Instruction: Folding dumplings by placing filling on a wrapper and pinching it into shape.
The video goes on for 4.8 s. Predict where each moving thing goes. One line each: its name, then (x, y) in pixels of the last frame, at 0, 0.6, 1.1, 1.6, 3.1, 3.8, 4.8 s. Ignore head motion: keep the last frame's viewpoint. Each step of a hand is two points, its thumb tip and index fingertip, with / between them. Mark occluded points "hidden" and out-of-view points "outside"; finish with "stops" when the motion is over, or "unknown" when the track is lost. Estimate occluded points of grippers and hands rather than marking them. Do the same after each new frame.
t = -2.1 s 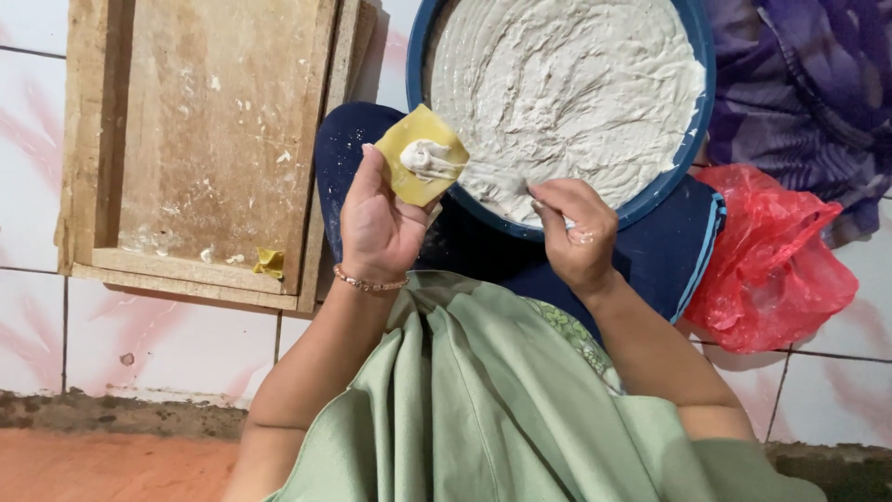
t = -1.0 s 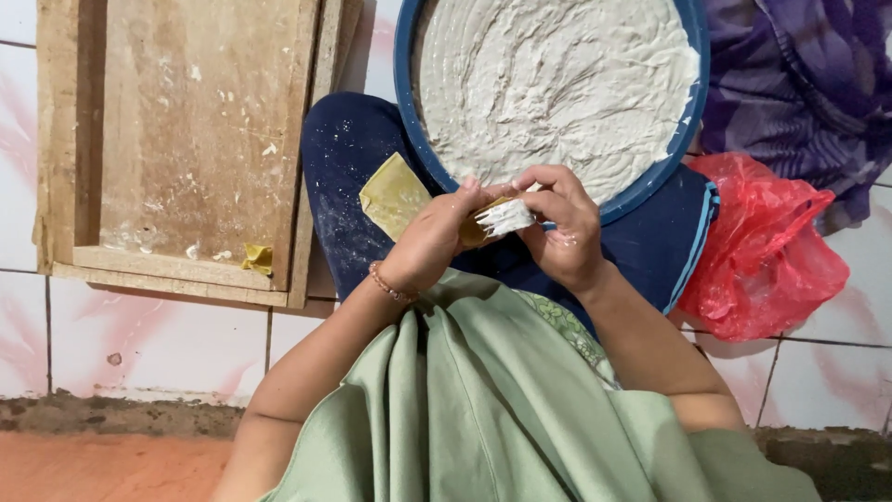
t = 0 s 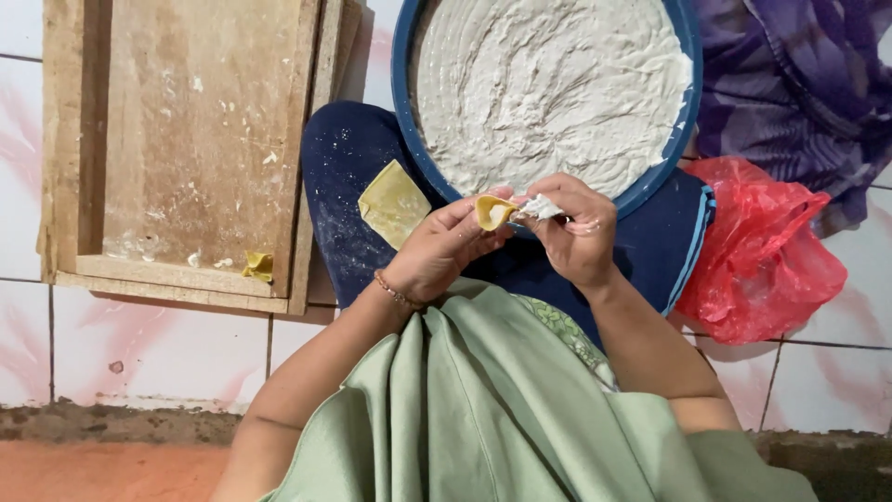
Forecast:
metal fork: (546, 209) (527, 234) (521, 229) (515, 229) (534, 194) (524, 187) (506, 191)
yellow dumpling wrapper: (496, 212) (494, 230) (490, 229) (486, 230) (490, 216) (508, 202) (483, 206)
left hand: (485, 210)/(503, 190) (499, 227)/(501, 207) (497, 225)/(496, 209) (486, 228)/(490, 206) (482, 219)/(483, 200) (494, 215)/(495, 186) (471, 206)/(467, 184)
right hand: (511, 204)/(519, 208) (505, 222)/(502, 222) (503, 224)/(499, 219) (501, 221)/(492, 223) (504, 213)/(508, 200) (509, 211)/(512, 190) (505, 206)/(500, 201)

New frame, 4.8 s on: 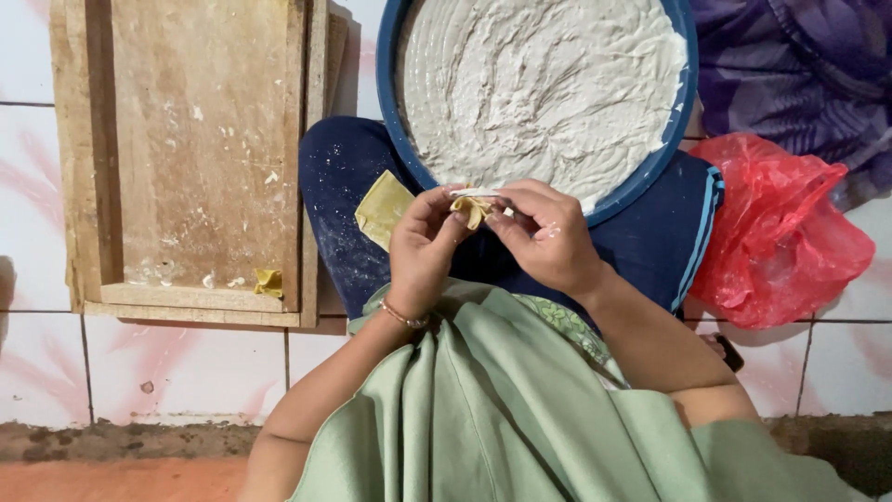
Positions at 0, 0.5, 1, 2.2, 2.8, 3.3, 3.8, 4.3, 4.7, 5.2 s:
metal fork: (492, 194) (494, 206) (486, 209) (505, 186) (519, 178) (517, 174) (508, 179) stops
yellow dumpling wrapper: (472, 211) (470, 212) (475, 217) (478, 215) (429, 206) (205, 268) (229, 284) (227, 286) (226, 288) hidden
left hand: (462, 211)/(457, 189) (467, 213)/(461, 198) (472, 215)/(465, 202) (470, 221)/(483, 213) (426, 212)/(439, 209) (207, 268)/(207, 265) (230, 284)/(239, 285) (238, 278)/(250, 288) (233, 294)/(241, 278) (235, 279)/(247, 276)
right hand: (493, 209)/(487, 204) (492, 208)/(486, 201) (486, 207)/(483, 202) (485, 217)/(484, 201) (503, 204)/(497, 187) (501, 198)/(496, 186) (496, 204)/(491, 193) stops

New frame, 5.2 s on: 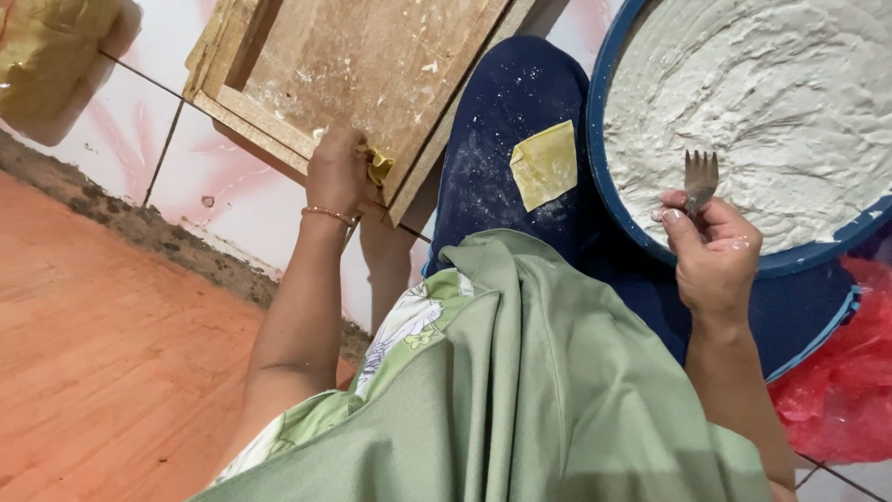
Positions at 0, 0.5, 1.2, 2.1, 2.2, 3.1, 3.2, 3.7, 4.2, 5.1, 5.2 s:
metal fork: (697, 195) (697, 195) (709, 184) (691, 192) (682, 193) (678, 210) (673, 213) (659, 225) (667, 213) (654, 205) (647, 209)
yellow dumpling wrapper: (544, 165) (544, 165) (544, 165) (549, 164) (546, 164) (545, 137) stops
left hand: (354, 148)/(366, 152) (353, 155)/(366, 168) (405, 124)/(412, 104) (535, 158)/(524, 154) (528, 155)/(521, 156) (525, 102)/(550, 102) (538, 123)/(546, 104) (538, 109)/(555, 88) (533, 110)/(552, 96) stops
right hand: (667, 210)/(666, 198) (666, 210)/(668, 196) (703, 212)/(692, 203) (711, 208)/(693, 193) (704, 209)/(684, 196) (693, 225)/(680, 213) (684, 230)/(673, 215) (663, 231)/(650, 215) (671, 224)/(661, 209) (656, 213)/(648, 201) (649, 210)/(639, 200)

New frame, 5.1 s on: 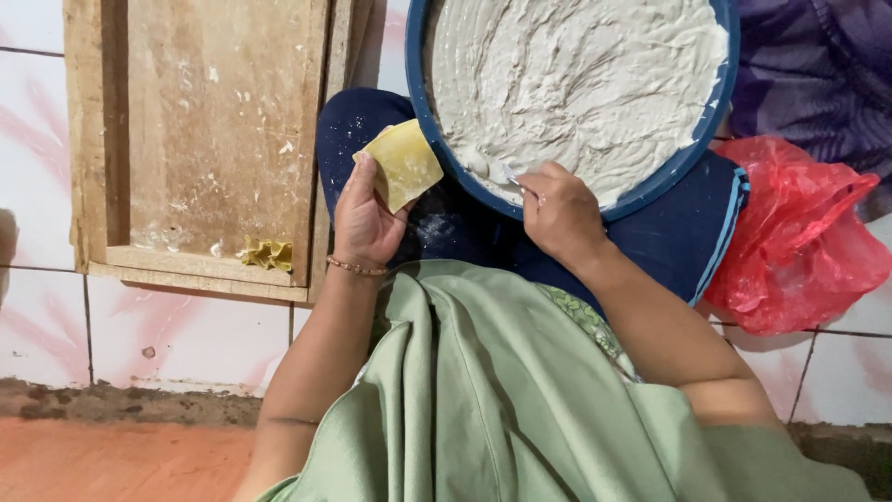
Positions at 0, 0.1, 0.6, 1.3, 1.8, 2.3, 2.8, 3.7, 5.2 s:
metal fork: (521, 185) (518, 191) (511, 167) (498, 177) (498, 178) (501, 175) (499, 182) (544, 209) (570, 216)
yellow dumpling wrapper: (401, 165) (402, 164) (422, 161) (453, 171) (438, 166) (426, 157) (427, 163) (485, 188) (503, 203)
left hand: (366, 154)/(384, 135) (367, 153)/(385, 137) (382, 150)/(402, 139) (414, 150)/(449, 139) (396, 150)/(429, 133) (374, 139)/(411, 115) (381, 138)/(415, 113) (447, 154)/(489, 161) (491, 196)/(511, 178)
right hand: (526, 192)/(515, 184) (520, 191)/(508, 186) (524, 178)/(516, 168) (514, 180)/(506, 176) (513, 179)/(509, 180) (516, 184)/(511, 177) (515, 188)/(511, 187) (528, 191)/(516, 198) (525, 197)/(527, 195)

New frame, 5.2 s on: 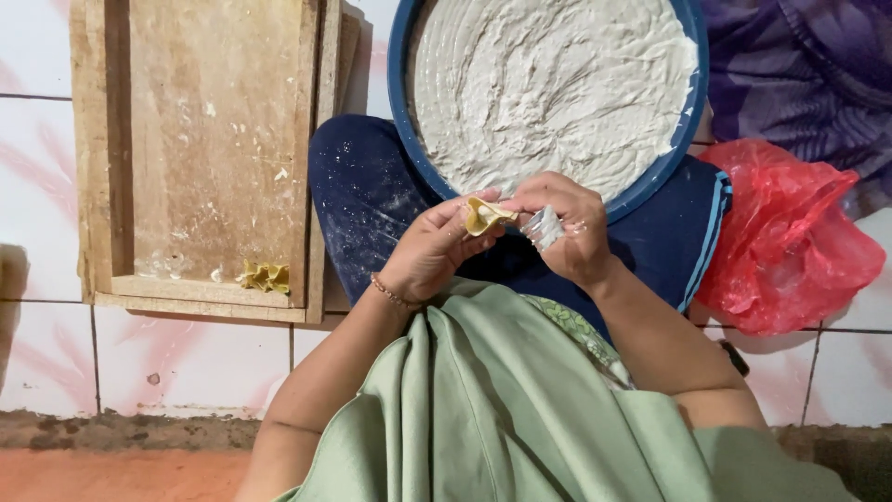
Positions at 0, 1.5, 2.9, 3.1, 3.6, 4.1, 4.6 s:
metal fork: (548, 226) (528, 229) (540, 174) (538, 180) (523, 187) (523, 192) (527, 196)
yellow dumpling wrapper: (486, 216) (485, 220) (488, 216) (488, 215) (496, 205) (502, 204) (506, 201)
left hand: (473, 210)/(493, 192) (481, 216)/(484, 201) (479, 220)/(479, 203) (481, 220)/(480, 203) (483, 210)/(480, 190) (503, 236)/(501, 188) (527, 257)/(509, 198)
right hand: (503, 209)/(505, 207) (496, 215)/(485, 201) (499, 200)/(500, 200) (506, 204)/(503, 203) (491, 221)/(504, 199) (520, 200)/(512, 191) (528, 196)/(515, 193)

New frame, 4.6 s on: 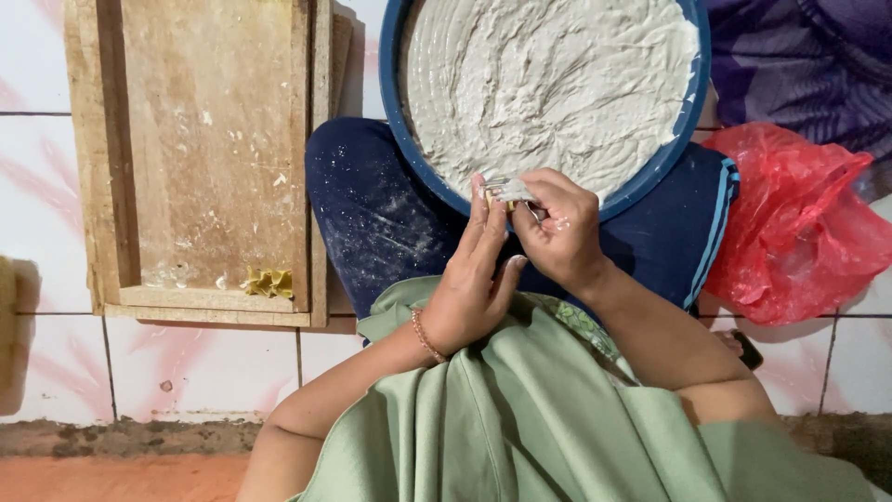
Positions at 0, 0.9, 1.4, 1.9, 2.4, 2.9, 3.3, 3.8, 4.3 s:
metal fork: (521, 194) (508, 202) (504, 196) (512, 176) (518, 169) (527, 163) (520, 167) (516, 167) (510, 165)
yellow dumpling wrapper: (500, 201) (470, 206) (466, 207) (479, 211) (480, 206) (322, 216) (214, 276) (243, 277) (246, 278)
left hand: (523, 256)/(502, 198) (469, 210)/(462, 190) (465, 209)/(458, 196) (470, 212)/(465, 187) (474, 212)/(482, 207) (321, 223)/(326, 218) (213, 272)/(212, 275) (223, 285)/(239, 288) (227, 287)/(240, 286)
right hand: (522, 194)/(509, 192) (491, 202)/(483, 195) (487, 202)/(486, 187) (493, 196)/(487, 191) (498, 193)/(493, 180) (504, 190)/(497, 184) (500, 191)/(494, 187) stops

